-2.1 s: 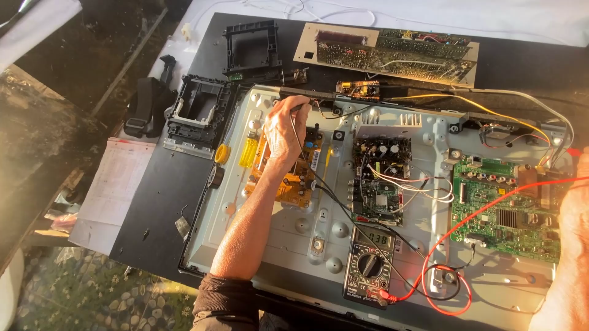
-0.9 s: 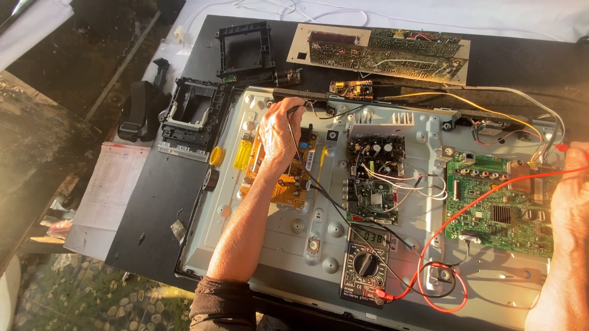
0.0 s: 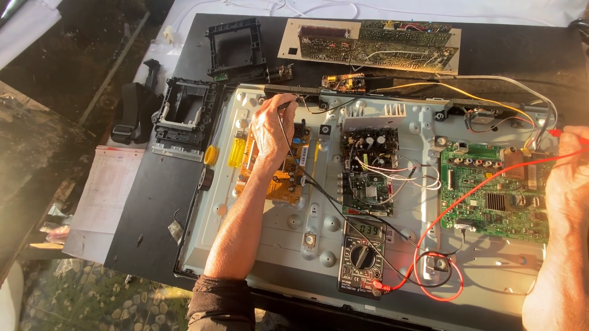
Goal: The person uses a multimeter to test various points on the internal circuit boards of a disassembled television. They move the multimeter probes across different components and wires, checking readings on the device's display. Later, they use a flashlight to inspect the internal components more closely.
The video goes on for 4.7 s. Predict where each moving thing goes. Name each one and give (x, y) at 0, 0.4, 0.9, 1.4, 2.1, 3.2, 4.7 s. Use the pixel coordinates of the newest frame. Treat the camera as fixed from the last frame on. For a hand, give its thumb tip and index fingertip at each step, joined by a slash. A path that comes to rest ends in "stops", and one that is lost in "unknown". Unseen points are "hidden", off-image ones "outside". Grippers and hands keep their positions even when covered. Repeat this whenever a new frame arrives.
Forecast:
black multimeter probe: (286, 105) (288, 106) (289, 106) (288, 106) (293, 109) stops
left hand: (292, 103)/(297, 99) (295, 103)/(298, 99) (296, 103)/(299, 101) (295, 103)/(298, 100) (299, 108)/(303, 111) (304, 108)/(310, 111) (305, 109)/(311, 109)

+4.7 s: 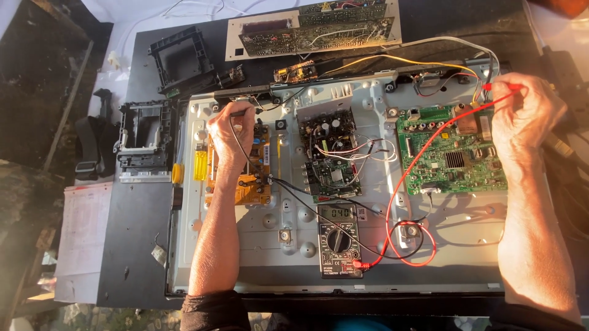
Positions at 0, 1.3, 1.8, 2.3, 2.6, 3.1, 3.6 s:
right hand: (505, 77)/(499, 81) (508, 73)/(500, 79) (510, 80)/(502, 84) (531, 73)/(510, 84) (535, 74)/(515, 89) (525, 76)/(505, 90) (532, 73)/(511, 88)

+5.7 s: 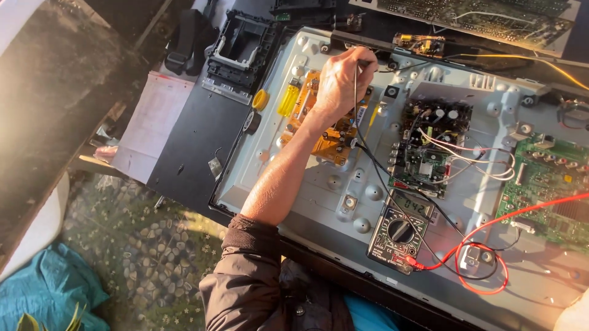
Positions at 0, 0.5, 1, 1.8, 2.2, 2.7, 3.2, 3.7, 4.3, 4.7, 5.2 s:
black multimeter probe: (366, 63) (367, 63) (368, 60) (372, 62) (409, 122) (414, 120) (423, 114) (424, 116) (423, 116) stops
red multimeter probe: hidden hidden outside outside outside outside outside outside (515, 153) (501, 145) (505, 145)
left hand: (365, 62)/(369, 70) (369, 60)/(369, 68) (365, 69)/(374, 71) (381, 62)/(388, 64) (417, 119)/(422, 120) (423, 120)/(426, 119) (433, 115)/(433, 116) stops

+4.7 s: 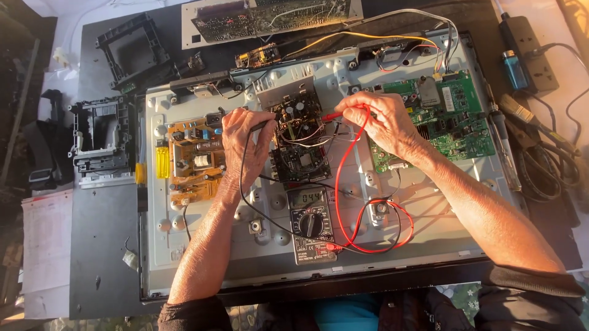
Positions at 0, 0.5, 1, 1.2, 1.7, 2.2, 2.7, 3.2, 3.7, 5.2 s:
black multimeter probe: (265, 122) (262, 125) (262, 126) (255, 122) (247, 127) (252, 128) stops
left hand: (276, 120)/(274, 118) (274, 120)/(273, 118) (273, 119)/(271, 118) (263, 118)/(261, 118) (253, 120)/(254, 123) (258, 121)/(258, 122) (262, 125)/(262, 129) (261, 127)/(261, 133) (263, 123)/(263, 125) (262, 122)/(261, 122)

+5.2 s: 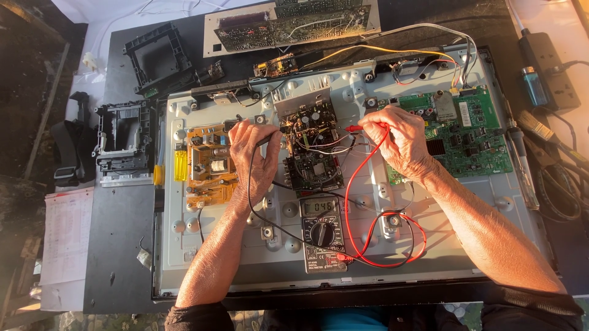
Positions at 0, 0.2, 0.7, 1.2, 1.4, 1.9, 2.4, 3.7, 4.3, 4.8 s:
black multimeter probe: (271, 137) (271, 136) (269, 135) (281, 156) (282, 154) (281, 144) (277, 147) (273, 150) stops
left hand: (280, 131)/(279, 130) (281, 131)/(279, 131) (279, 130)/(279, 130) (290, 149)/(290, 143) (288, 152)/(291, 146) (281, 148)/(290, 140) (281, 147)/(284, 138) (277, 150)/(280, 142) stops

